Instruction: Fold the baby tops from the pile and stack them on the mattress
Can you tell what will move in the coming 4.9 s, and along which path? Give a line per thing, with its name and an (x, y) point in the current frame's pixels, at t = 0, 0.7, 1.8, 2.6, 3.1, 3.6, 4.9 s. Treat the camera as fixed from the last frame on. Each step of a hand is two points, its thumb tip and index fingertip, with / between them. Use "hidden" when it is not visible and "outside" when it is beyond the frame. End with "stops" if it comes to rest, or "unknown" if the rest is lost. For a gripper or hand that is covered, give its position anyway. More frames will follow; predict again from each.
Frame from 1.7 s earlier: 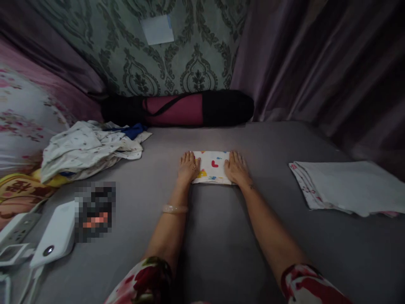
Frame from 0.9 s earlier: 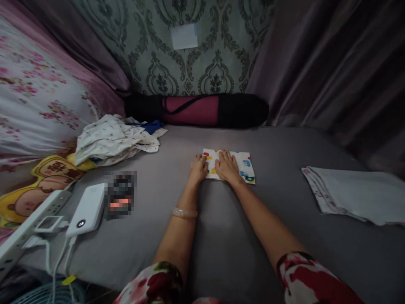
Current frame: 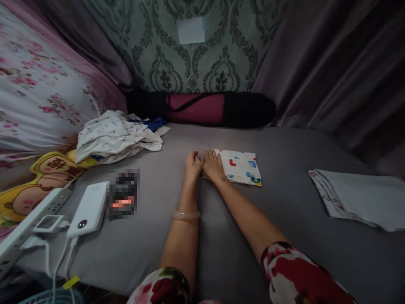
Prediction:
folded white top with colorful print: (234, 167) (234, 167) (234, 167) (233, 168) (232, 167) (240, 170) (381, 197)
left hand: (195, 156)/(198, 151) (223, 163)/(220, 155) (209, 160)/(205, 157) (207, 163)/(206, 162) unknown
right hand: (202, 159)/(206, 151) (228, 164)/(228, 154) (255, 156)/(252, 159) (251, 166)/(252, 168) (253, 167)/(252, 166) (264, 169)/(263, 167) outside

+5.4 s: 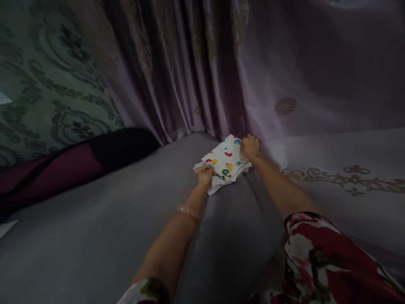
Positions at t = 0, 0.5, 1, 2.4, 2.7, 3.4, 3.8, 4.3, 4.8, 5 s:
folded white top with colorful print: (227, 158) (227, 163) (226, 165) hidden hidden hidden hidden (181, 183) stops
white long-sleeved baby top with small print: outside outside outside outside outside outside outside outside (46, 249) (62, 244)
left hand: (214, 167)/(215, 169) (217, 167)/(217, 174) (217, 179)/(216, 178) (50, 266)/(60, 256) (19, 275)/(29, 270) outside outside outside (52, 200)/(65, 196) (59, 221)/(74, 211)
right hand: (243, 141)/(243, 142) (238, 145)/(237, 146) (224, 151)/(230, 148) unknown

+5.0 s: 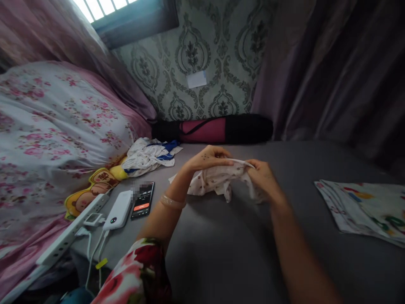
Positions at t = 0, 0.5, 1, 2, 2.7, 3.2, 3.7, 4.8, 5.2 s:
white long-sleeved baby top with small print: (220, 177) (253, 188) (245, 195) (255, 187) (249, 187) (249, 187) (247, 187) (242, 159) (241, 160)
left hand: (235, 164)/(233, 162) (242, 172)/(241, 170) (247, 174)/(247, 177) (227, 175)/(231, 173) (225, 171)/(225, 167) (224, 166)/(222, 168) (220, 164)/(219, 168) (215, 125)/(210, 129) unknown
right hand: (245, 168)/(239, 167) (276, 183)/(270, 185) (246, 176)/(243, 175) (268, 159)/(269, 162) (263, 164)/(266, 170) (263, 165)/(265, 169) (264, 169)/(262, 171) (280, 126)/(283, 128) unknown

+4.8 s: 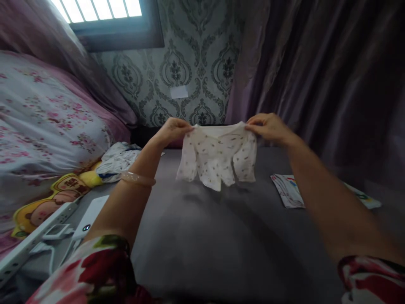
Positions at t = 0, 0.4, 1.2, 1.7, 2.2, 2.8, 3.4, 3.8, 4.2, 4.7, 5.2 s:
white long-sleeved baby top with small print: (218, 155) (217, 155) (216, 156) (216, 156) (219, 153) (220, 148) (221, 177) (213, 207) (211, 193) (209, 180) (209, 181)

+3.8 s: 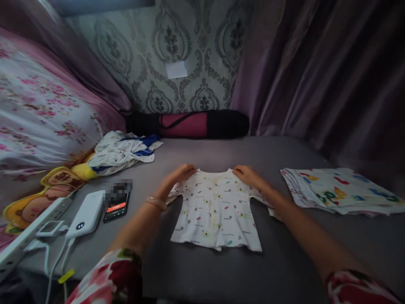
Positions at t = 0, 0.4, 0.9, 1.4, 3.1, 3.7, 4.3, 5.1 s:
white long-sleeved baby top with small print: (215, 209) (214, 194) (212, 180) (212, 181) (211, 176) stops
left hand: (196, 171)/(195, 174) (197, 162)/(196, 165) (197, 153)/(196, 155) (200, 152)/(198, 155) (233, 163)/(233, 158) (239, 167)/(236, 159) (239, 169)/(235, 159) (210, 158)/(209, 154)
right hand: (234, 171)/(233, 174) (230, 164)/(230, 167) (228, 155)/(228, 157) (224, 153)/(224, 154) (263, 171)/(268, 171) unknown

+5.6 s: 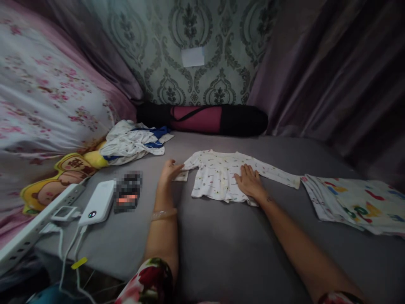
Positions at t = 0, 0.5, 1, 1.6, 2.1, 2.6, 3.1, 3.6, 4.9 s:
right hand: (236, 175)/(242, 167) (207, 161)/(205, 157) (199, 159)/(199, 153) (196, 161)/(197, 154) (194, 161)/(197, 154) (192, 162)/(196, 154) (171, 165)/(178, 157) (166, 168)/(165, 159) (259, 181)/(255, 185)

